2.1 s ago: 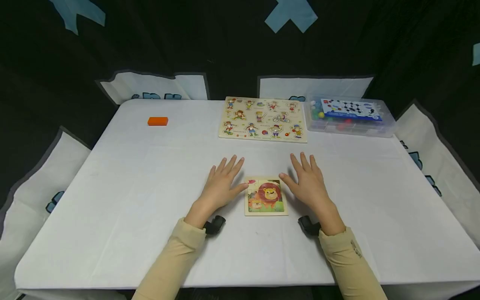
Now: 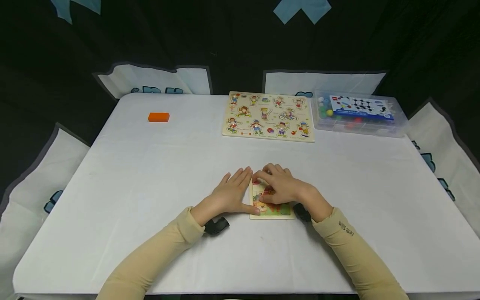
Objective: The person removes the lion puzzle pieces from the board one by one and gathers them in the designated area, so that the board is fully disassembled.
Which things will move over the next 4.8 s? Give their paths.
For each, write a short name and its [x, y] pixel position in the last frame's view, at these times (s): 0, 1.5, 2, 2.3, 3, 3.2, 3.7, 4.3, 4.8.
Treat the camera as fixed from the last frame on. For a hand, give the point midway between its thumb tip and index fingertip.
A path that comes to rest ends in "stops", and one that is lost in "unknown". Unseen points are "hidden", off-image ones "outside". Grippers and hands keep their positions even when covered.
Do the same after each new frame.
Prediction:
cream and pink puzzle piece: [258, 186] [260, 187] [259, 184] [265, 176] [306, 165] stops
right hand: [249, 189] [253, 184] [251, 180] [259, 176] [303, 165] [303, 166] [280, 173] [262, 186] [262, 186]

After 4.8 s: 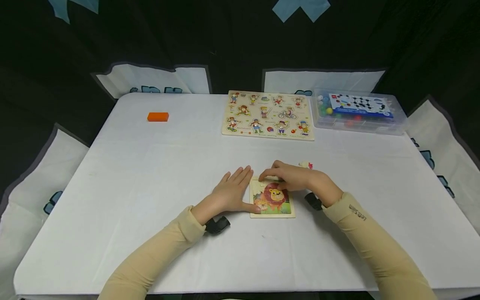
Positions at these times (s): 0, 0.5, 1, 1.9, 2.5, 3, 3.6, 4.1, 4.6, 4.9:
cream and red mane puzzle piece: [271, 185] [272, 184] [272, 183] [311, 170] [328, 170] stops
right hand: [262, 185] [263, 186] [263, 184] [303, 172] [320, 169] [283, 180] [275, 187] stops

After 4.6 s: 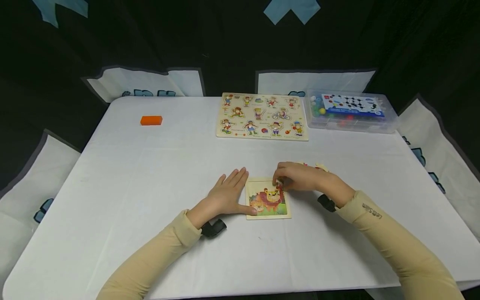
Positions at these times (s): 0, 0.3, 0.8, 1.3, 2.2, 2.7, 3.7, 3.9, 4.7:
dark-cornered puzzle piece: [279, 184] [280, 184] [280, 184] [306, 170] [341, 170] stops
orange and teal puzzle piece: [255, 197] [255, 197] [255, 197] [255, 197] [255, 197] [255, 197] [256, 197] [257, 196] [296, 183]
right hand: [272, 187] [272, 187] [273, 182] [298, 172] [329, 169] [258, 194] [253, 197] [253, 196] [294, 184]

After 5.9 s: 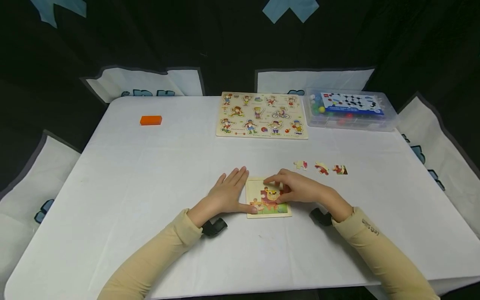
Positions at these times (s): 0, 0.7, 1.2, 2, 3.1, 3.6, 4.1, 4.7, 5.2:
red and yellow lion puzzle piece: [269, 195] [268, 194] [269, 194] [270, 193] [327, 188] stops
lion cheek puzzle piece: [277, 194] [277, 194] [277, 194] [277, 194] [277, 194] [277, 194] [278, 195] [278, 194] [285, 187]
right hand: [265, 191] [263, 193] [263, 191] [262, 191] [322, 185] [294, 182] [270, 194] [271, 194] [280, 187]

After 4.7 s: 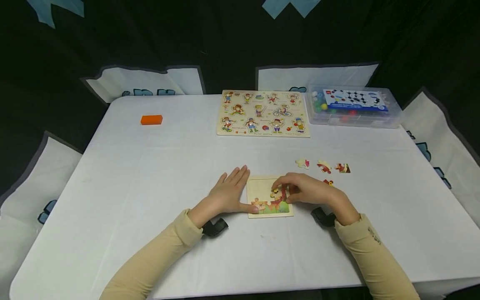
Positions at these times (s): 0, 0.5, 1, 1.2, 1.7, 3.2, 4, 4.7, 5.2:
lion cheek puzzle piece: [280, 194] [286, 187] [338, 180] [347, 184] stops
orange cub puzzle piece: [258, 207] [258, 207] [258, 207] [258, 207] [258, 207] [259, 206] [262, 205] [309, 202] [311, 206]
right hand: [272, 194] [281, 187] [330, 181] [338, 183] [338, 180] [255, 206] [259, 203] [305, 198] [302, 199]

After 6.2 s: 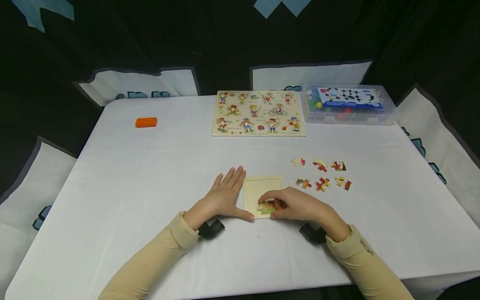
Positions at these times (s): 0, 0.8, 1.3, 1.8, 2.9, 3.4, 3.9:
green and orange puzzle piece: [267, 208] [269, 208] [283, 202] [328, 196] [324, 212] hidden hidden
right hand: [259, 210] [262, 208] [279, 200] [319, 196] [295, 198] [273, 206] [273, 208]

